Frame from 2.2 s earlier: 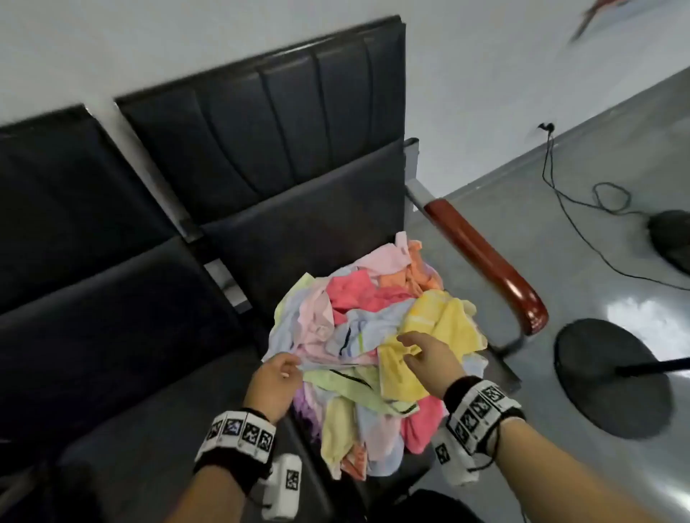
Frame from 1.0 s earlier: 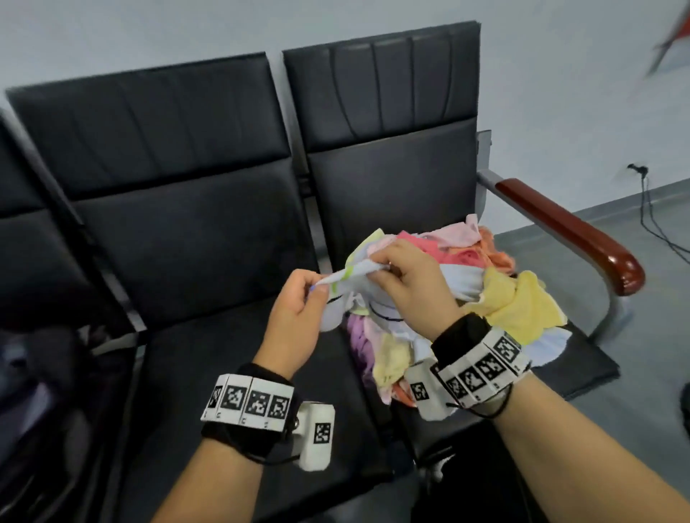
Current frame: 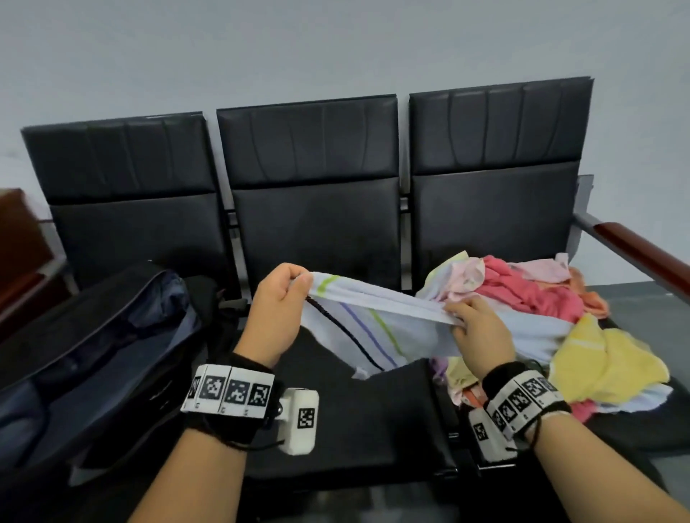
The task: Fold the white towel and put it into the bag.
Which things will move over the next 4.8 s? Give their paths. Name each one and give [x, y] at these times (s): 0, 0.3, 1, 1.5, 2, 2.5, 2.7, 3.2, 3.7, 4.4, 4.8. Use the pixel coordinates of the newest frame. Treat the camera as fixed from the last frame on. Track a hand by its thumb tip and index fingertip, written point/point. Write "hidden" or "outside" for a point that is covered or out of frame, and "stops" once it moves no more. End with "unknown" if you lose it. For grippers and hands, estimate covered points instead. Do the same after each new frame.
white towel with stripes: [383, 324] [372, 324] [294, 397] [315, 391] [294, 365] [315, 380] [305, 394] [298, 416] [297, 425] [291, 422] [277, 392]
left hand: [304, 274]/[310, 287] [265, 271]/[275, 282] [239, 332]/[244, 326] [293, 336]/[291, 352] [226, 309]/[230, 321] [245, 322]/[250, 328] [272, 338]/[277, 332] [275, 348]/[279, 345] [294, 354]/[300, 346] [274, 352]/[280, 341] [224, 323]/[227, 316]
right hand: [456, 328]/[445, 311] [484, 313]/[477, 305] [317, 319]/[309, 327] [349, 355]/[342, 359] [385, 339]/[381, 345] [376, 339]/[361, 325] [332, 363]/[323, 365] [299, 367]/[298, 371] [295, 359]/[298, 359] [307, 380]/[304, 375] [353, 411]/[368, 409]

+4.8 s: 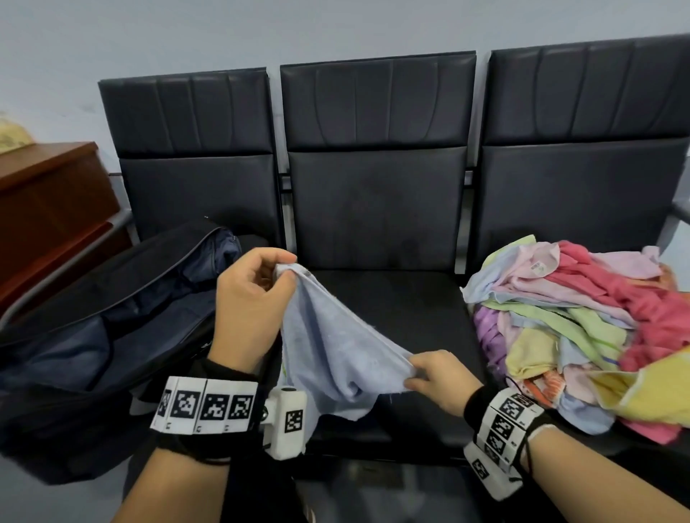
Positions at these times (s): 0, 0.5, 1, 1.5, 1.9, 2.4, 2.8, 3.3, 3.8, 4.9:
white towel with stripes: [334, 350] [333, 336] [327, 321] [368, 308] [366, 233] [360, 330] [368, 379] [361, 365] [363, 368] [384, 371]
left hand: [289, 269]/[294, 261] [242, 249]/[251, 239] [203, 212]/[209, 197] [228, 219]/[242, 204] [262, 181]/[272, 174] [272, 335]/[282, 334] [278, 373]/[289, 369] [284, 334]/[292, 333] [289, 350]/[291, 337] [316, 364]/[324, 356]
right hand: [406, 384]/[423, 384] [437, 309]/[430, 313] [458, 278]/[452, 282] [497, 211]/[483, 197] [466, 163]/[458, 164] [451, 329]/[445, 330] [447, 356]/[441, 355] [420, 319]/[414, 321] [416, 320]/[406, 312] [448, 350]/[441, 349]

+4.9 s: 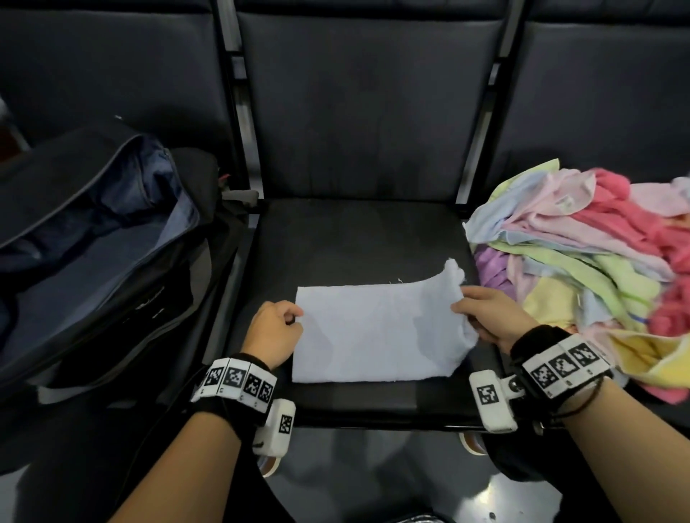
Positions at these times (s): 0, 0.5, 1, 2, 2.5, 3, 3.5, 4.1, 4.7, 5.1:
white towel with stripes: [377, 331] [338, 328] [340, 328] [340, 319] [349, 316] [359, 326] [360, 334] [367, 343] [211, 254] [86, 202]
left hand: [292, 324]/[302, 313] [308, 326]/[306, 312] [293, 345]/[308, 320] [322, 343]/[330, 345] [316, 339]/[315, 336] [322, 317]/[317, 320] [323, 321]/[320, 319] [385, 356]/[383, 312] [225, 231]/[226, 205] [113, 219]/[112, 191]
right hand: [456, 308]/[446, 305] [342, 327]/[336, 308] [362, 360]/[346, 350] [380, 368]/[354, 347] [386, 326]/[383, 321] [389, 310]/[395, 302] [384, 322]/[394, 320] [363, 332]/[363, 307] [232, 264]/[225, 223] [114, 201]/[124, 190]

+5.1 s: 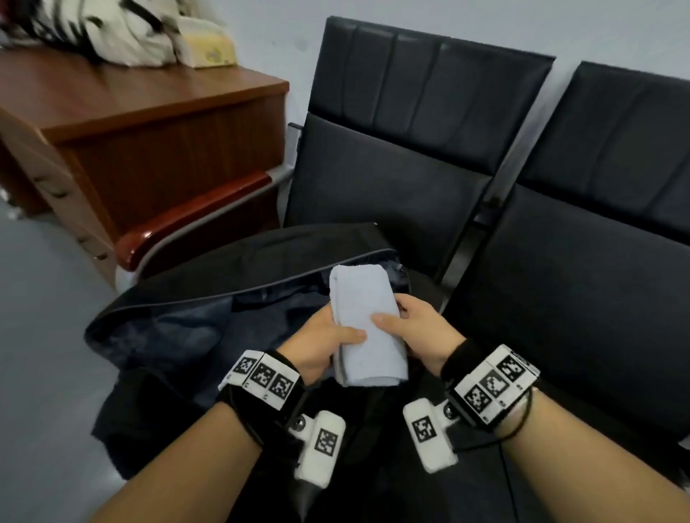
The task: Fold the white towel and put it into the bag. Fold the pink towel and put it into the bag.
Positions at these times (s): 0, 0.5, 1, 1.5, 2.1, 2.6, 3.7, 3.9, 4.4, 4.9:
white towel with stripes: [367, 326] [327, 322] [363, 308] [385, 314] [377, 311] [370, 308] stops
left hand: [366, 337]/[372, 309] [321, 320]/[319, 323] [362, 313]/[366, 315] [379, 311]/[386, 308] [436, 304]/[449, 303] outside outside outside outside outside
right hand: [370, 318]/[373, 303] [401, 296]/[410, 264] [437, 267]/[421, 257] [440, 286]/[426, 274] [517, 364]/[513, 327] outside unknown

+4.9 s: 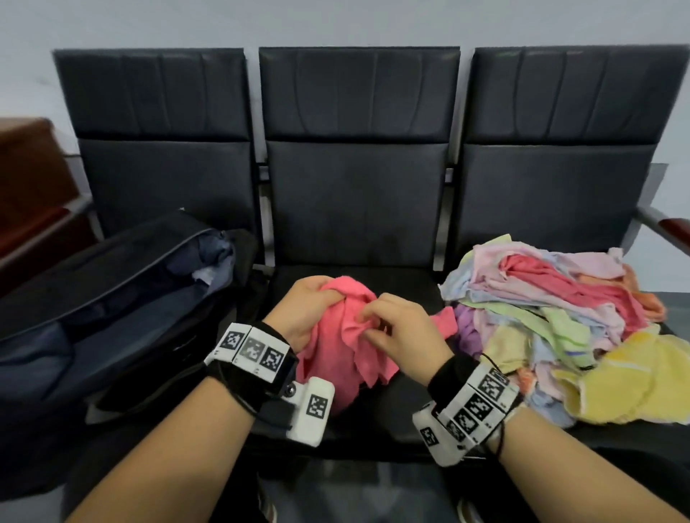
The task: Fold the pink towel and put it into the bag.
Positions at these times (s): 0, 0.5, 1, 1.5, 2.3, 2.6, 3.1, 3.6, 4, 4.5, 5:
pink towel: [345, 340] [350, 359] [351, 343] [322, 317] [352, 342] [370, 361] [366, 334] [349, 315] [350, 314] [358, 360] [355, 370]
left hand: [342, 296]/[350, 294] [364, 316]/[363, 309] [319, 284]/[323, 282] [257, 235]/[264, 238] [290, 277]/[304, 261] [372, 311]/[389, 298] [311, 260]/[313, 267] [239, 229]/[240, 239] [263, 236]/[265, 238] [345, 294]/[353, 283] [356, 301]/[362, 294]
right hand: [365, 332]/[358, 321] [364, 289]/[378, 295] [364, 308]/[374, 293] [410, 290]/[403, 288] [382, 296]/[395, 292] [374, 311]/[378, 308] [403, 335]/[408, 334] [453, 320]/[446, 318] [450, 294]/[440, 281] [367, 311]/[372, 315] [356, 298]/[365, 304]

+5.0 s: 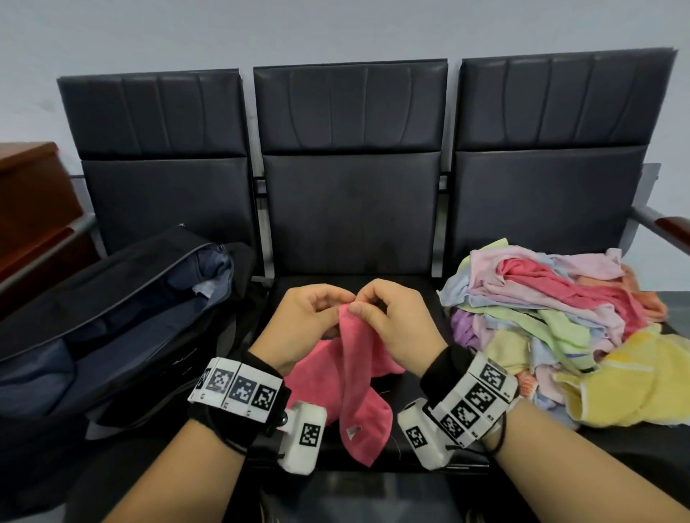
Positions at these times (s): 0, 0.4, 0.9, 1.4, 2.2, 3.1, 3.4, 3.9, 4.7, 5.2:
pink towel: [350, 377] [349, 380] [329, 352] [311, 332] [324, 305] [339, 275] [342, 369] [352, 383] [349, 382] [369, 380]
left hand: [349, 309]/[355, 302] [349, 323]/[364, 309] [295, 281]/[316, 263] [233, 260]/[248, 242] [171, 241]/[183, 226] [207, 255]/[221, 245] [239, 358]/[245, 364] [260, 355]/[271, 352] [265, 386]/[273, 381] [292, 377]/[300, 375]
right hand: [349, 305]/[358, 311] [344, 309]/[356, 314] [398, 377]/[406, 373] [418, 341]/[421, 346] [459, 234]/[458, 231] [457, 245]/[452, 241] [447, 346]/[447, 349] [441, 340]/[439, 341] [427, 372]/[435, 378] [436, 354]/[432, 351]

